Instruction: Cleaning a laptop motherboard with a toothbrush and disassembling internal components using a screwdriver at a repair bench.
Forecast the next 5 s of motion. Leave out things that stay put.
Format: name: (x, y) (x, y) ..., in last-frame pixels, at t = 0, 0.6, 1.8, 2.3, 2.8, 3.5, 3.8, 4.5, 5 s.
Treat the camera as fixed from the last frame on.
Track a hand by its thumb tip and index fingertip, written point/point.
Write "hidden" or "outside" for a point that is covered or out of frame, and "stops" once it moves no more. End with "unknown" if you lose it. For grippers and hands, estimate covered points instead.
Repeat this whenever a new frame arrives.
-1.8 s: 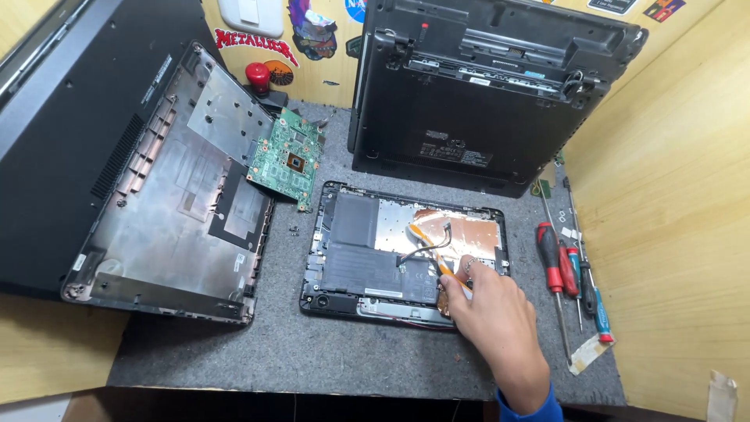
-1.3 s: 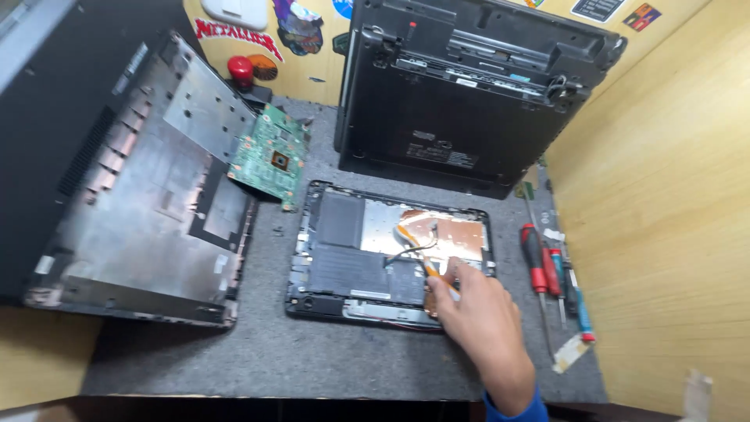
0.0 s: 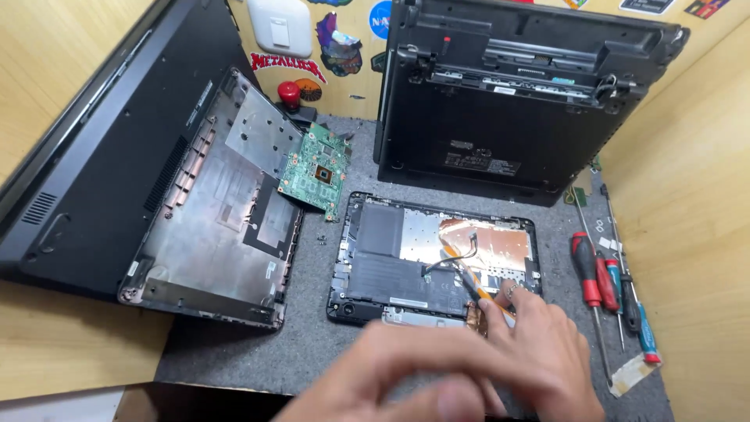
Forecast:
orange and white toothbrush: (478, 290) (475, 279) (470, 281) (486, 281) (471, 280) (458, 288) (464, 274) (483, 282) (469, 280)
right hand: (490, 306)/(503, 319) (481, 293)/(494, 305) (477, 295)/(490, 309) (487, 291)/(499, 304) (475, 291)/(489, 300) (468, 297)/(480, 306) (469, 287)/(481, 288) (489, 291)/(499, 294) (473, 286)/(486, 297)

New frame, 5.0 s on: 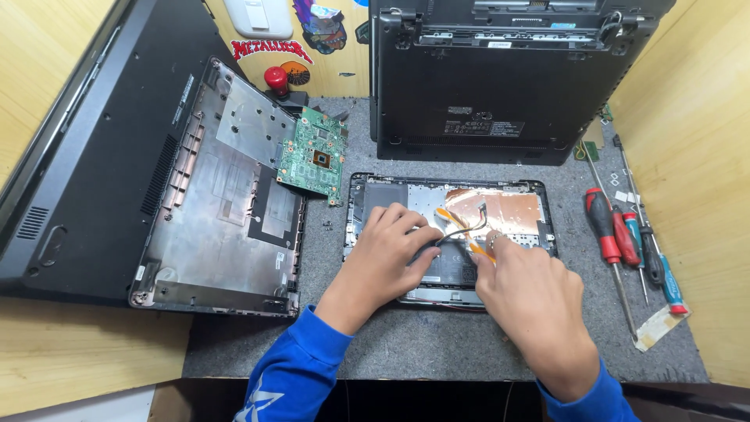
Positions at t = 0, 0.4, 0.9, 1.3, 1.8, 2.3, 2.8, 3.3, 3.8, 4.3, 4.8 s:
orange and white toothbrush: (478, 249) (532, 236) (603, 250) (588, 255) stops
large red and black screwdriver: (612, 256) (612, 256) (612, 256) (607, 247) (716, 241) (660, 218) (601, 225) (613, 234) (610, 235) (613, 237) (506, 217)
small crumpled copper foil piece: (502, 293) (502, 293) (502, 293) (514, 301) (530, 294) (449, 186) (442, 217) (465, 207) (446, 220) (441, 215) (445, 210)
left hand: (439, 251)/(439, 238) (439, 254)/(439, 244) (457, 279)/(474, 238) (489, 301)/(490, 298) (513, 294)/(509, 295) (431, 188)/(440, 176) (424, 205)/(429, 202) (440, 207)/(465, 195) (429, 223)/(434, 224) (446, 220)/(435, 209) (437, 227)/(441, 217)
right hand: (483, 255)/(498, 263) (525, 249)/(533, 268) (587, 270)/(592, 256) (592, 241)/(614, 241) (726, 227)/outside (679, 199)/(686, 190) (613, 210)/(634, 196) (630, 224)/(653, 204) (629, 227)/(653, 203) (637, 228)/(647, 200) (468, 216)/(472, 202)

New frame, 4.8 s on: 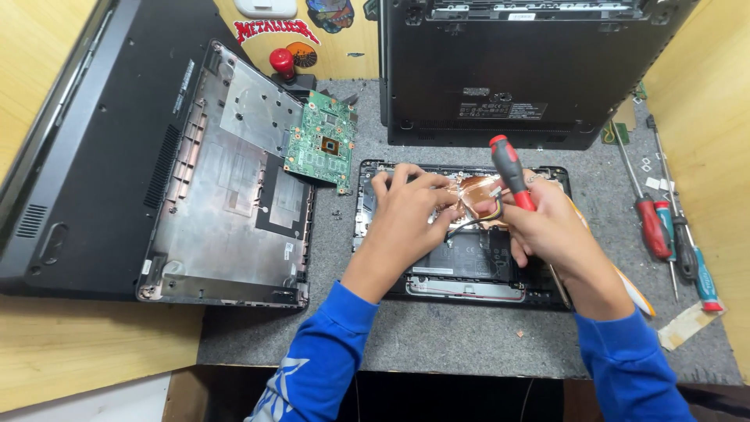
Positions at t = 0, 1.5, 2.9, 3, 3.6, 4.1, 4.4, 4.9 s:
large red and black screwdriver: (527, 206) (546, 207) (567, 186) (563, 186) (562, 189) (556, 187) (550, 191) (573, 188)
left hand: (452, 216)/(457, 206) (455, 219)/(463, 219) (454, 220)/(468, 215) (455, 221)/(468, 209) (455, 230)/(468, 219) (456, 221)/(467, 204) (448, 220)/(470, 204) (454, 218)/(465, 211)
right hand: (486, 205)/(491, 190) (538, 172)/(528, 182) (580, 163)/(561, 186) (579, 163)/(560, 186) (578, 166)/(558, 186) (568, 166)/(551, 189) (553, 175)/(546, 188) (583, 168)/(570, 185)

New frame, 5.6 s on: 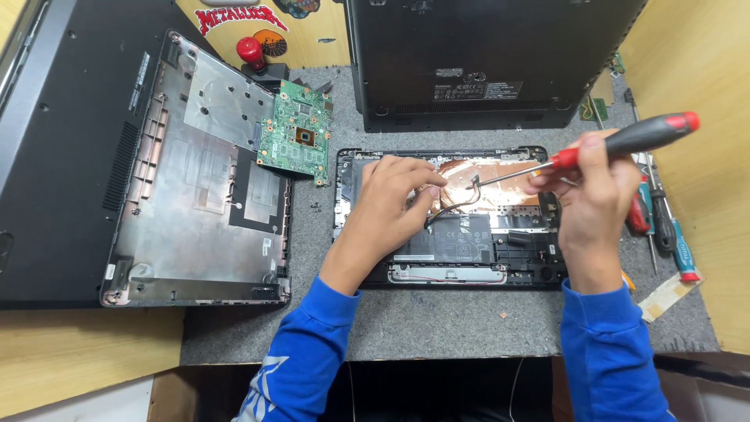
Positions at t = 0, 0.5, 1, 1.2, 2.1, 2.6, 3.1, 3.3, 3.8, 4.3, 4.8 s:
orange and white toothbrush: (627, 281) (627, 281) (627, 281) (627, 281) (580, 218) (598, 185) (556, 188) (561, 182) (562, 190) (576, 189) (563, 185)
large red and black screwdriver: (568, 158) (597, 162) (597, 169) (598, 175) (615, 229) (609, 239) (592, 243) (582, 228) (591, 243) (613, 236) (599, 239)
left hand: (434, 190)/(444, 186) (466, 220)/(464, 193) (447, 204)/(441, 209) (445, 198)/(443, 199) (452, 190)/(452, 165) (494, 240)/(494, 206) (492, 240)/(497, 203) (492, 242)/(497, 204) (494, 236)/(494, 201) stops
right hand: (586, 137)/(574, 153) (624, 133)/(600, 151) (624, 139)/(593, 155) (622, 142)/(591, 160) (572, 223)/(590, 220) (590, 234)/(612, 234) (580, 232)/(579, 212) (578, 232)/(576, 196) (582, 245)/(580, 206) (591, 231)/(593, 210) (591, 238)/(584, 212)

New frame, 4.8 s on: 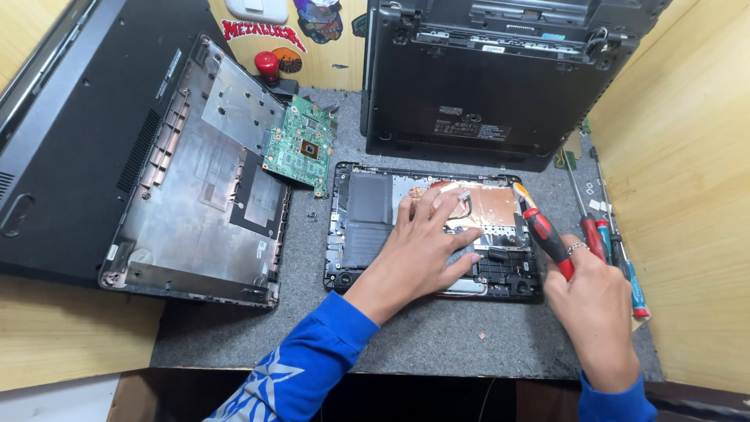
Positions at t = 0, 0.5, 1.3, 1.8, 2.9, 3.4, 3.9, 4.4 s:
orange and white toothbrush: (540, 219) (524, 234) (545, 272) (544, 266) (543, 302) (564, 234) (555, 220) (555, 220)
large red and black screwdriver: (568, 271) (563, 283) (554, 319) (551, 309) (559, 367) (592, 274) (628, 237) (562, 243)
left hand: (477, 256)/(478, 232) (475, 258)/(477, 235) (476, 258)/(477, 235) (477, 261)/(482, 238) (475, 257)/(480, 238) (474, 249)/(471, 231) (467, 232)/(461, 229) (488, 282)/(490, 278)
right hand: (562, 269)/(556, 245) (550, 270)/(548, 256) (555, 325)/(554, 278) (554, 314)/(550, 274) (543, 345)/(552, 319) (578, 267)/(582, 256) (606, 206)/(595, 237) (551, 214)/(530, 246)

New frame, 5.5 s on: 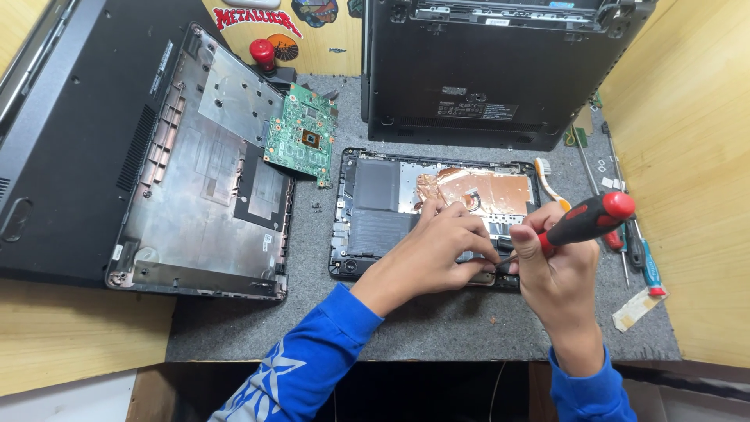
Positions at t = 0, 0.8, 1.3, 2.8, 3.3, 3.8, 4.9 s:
large red and black screwdriver: (548, 240) (561, 236) (542, 241) (533, 241) (537, 241) (529, 246) (589, 218)
left hand: (489, 268)/(497, 265) (495, 269)/(496, 267) (498, 270)/(505, 261) (509, 266)/(511, 259) (512, 265)/(512, 254) (511, 268)/(506, 264) (479, 272)/(490, 269)
right hand: (524, 219)/(523, 245) (538, 217)/(538, 238) (515, 227)/(519, 243) (532, 264)/(516, 229) (540, 253)/(513, 231) (547, 259)/(518, 231) (550, 237)/(574, 204)

